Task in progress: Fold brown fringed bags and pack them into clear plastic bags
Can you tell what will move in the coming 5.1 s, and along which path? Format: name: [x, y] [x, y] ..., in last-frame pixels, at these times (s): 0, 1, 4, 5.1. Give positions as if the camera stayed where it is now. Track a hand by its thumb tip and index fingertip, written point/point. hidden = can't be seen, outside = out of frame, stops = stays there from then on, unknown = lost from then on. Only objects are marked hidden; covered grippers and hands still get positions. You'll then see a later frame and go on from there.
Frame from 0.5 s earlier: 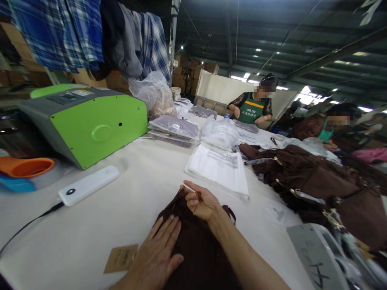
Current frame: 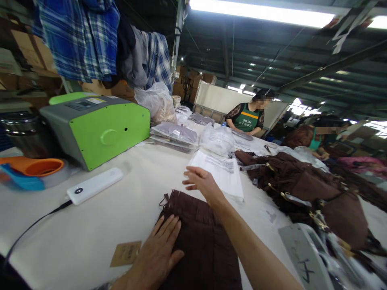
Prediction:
brown fringed bag: [200, 242] [193, 253] [193, 231] [198, 209]
left hand: [182, 249]/[184, 223] [149, 253]/[152, 254] [173, 187]/[166, 193] [194, 199]/[194, 200]
right hand: [185, 175]/[186, 170] [213, 284]/[208, 259] [232, 209]/[232, 214] [196, 205]/[200, 199]

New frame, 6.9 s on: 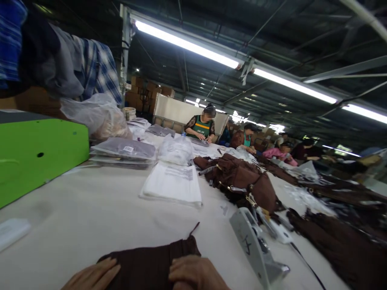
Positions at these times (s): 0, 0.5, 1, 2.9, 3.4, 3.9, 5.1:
brown fringed bag: [151, 270] [187, 246] [162, 259] hidden [156, 276] outside [156, 270]
right hand: [177, 279]/[169, 269] [194, 246]/[191, 232] [202, 252]/[199, 245] unknown

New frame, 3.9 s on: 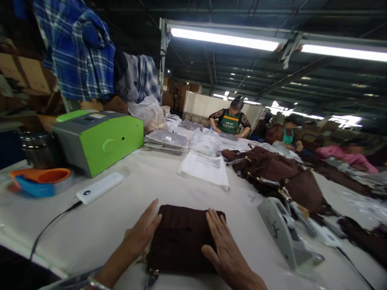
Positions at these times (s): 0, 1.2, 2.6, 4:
brown fringed bag: [186, 238] [192, 222] [192, 247] [192, 240]
left hand: [159, 215]/[157, 201] [176, 224]/[176, 205] [84, 288]/[105, 260] outside
right hand: [204, 247]/[207, 215] [205, 231]/[210, 209] [164, 216]/[163, 220] [177, 226]/[174, 215]

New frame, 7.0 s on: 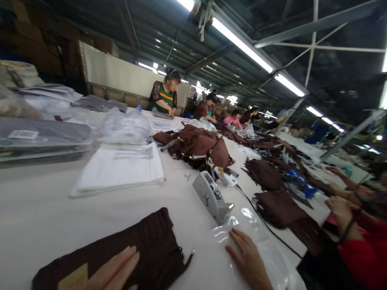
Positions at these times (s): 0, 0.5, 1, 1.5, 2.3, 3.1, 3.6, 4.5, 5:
small translucent plastic sheet: [187, 178] [188, 177] [173, 198] [119, 236] [132, 276] hidden hidden hidden hidden
clear printed plastic bag: [121, 167] [121, 167] [121, 167] [121, 167] [121, 167] [121, 167] [119, 166] [118, 168] [113, 178]
right hand: [228, 243]/[230, 232] [188, 196]/[183, 186] [166, 199]/[164, 201] [141, 224]/[137, 229] [168, 246]/[153, 260] [139, 184]/[133, 181] [136, 184]/[137, 182] [137, 180]/[136, 179] [148, 179]/[143, 178]

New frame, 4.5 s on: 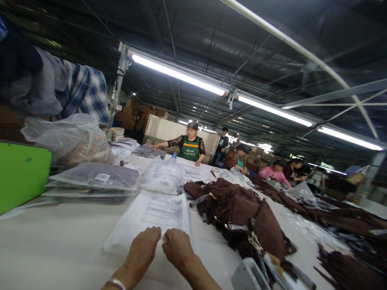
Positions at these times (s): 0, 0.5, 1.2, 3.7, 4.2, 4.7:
clear printed plastic bag: [152, 223] [145, 235] [130, 245] hidden hidden outside
left hand: [152, 239]/[159, 238] [134, 247]/[148, 242] [67, 270]/[69, 271] unknown
right hand: [166, 245]/[164, 243] [177, 247]/[171, 244] [177, 249]/[185, 248] unknown

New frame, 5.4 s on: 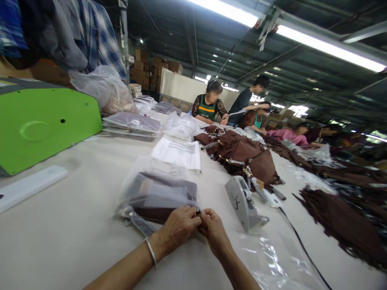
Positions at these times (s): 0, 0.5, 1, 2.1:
brown fringed bag: [162, 199] [162, 199] hidden [152, 193]
small translucent plastic sheet: [166, 196] [166, 196] hidden [154, 188]
left hand: [198, 224]/[197, 224] [188, 212]/[189, 216] unknown
right hand: [200, 210]/[202, 216] [201, 214]/[202, 221] [197, 226]/[200, 232] [127, 216]/[127, 204]

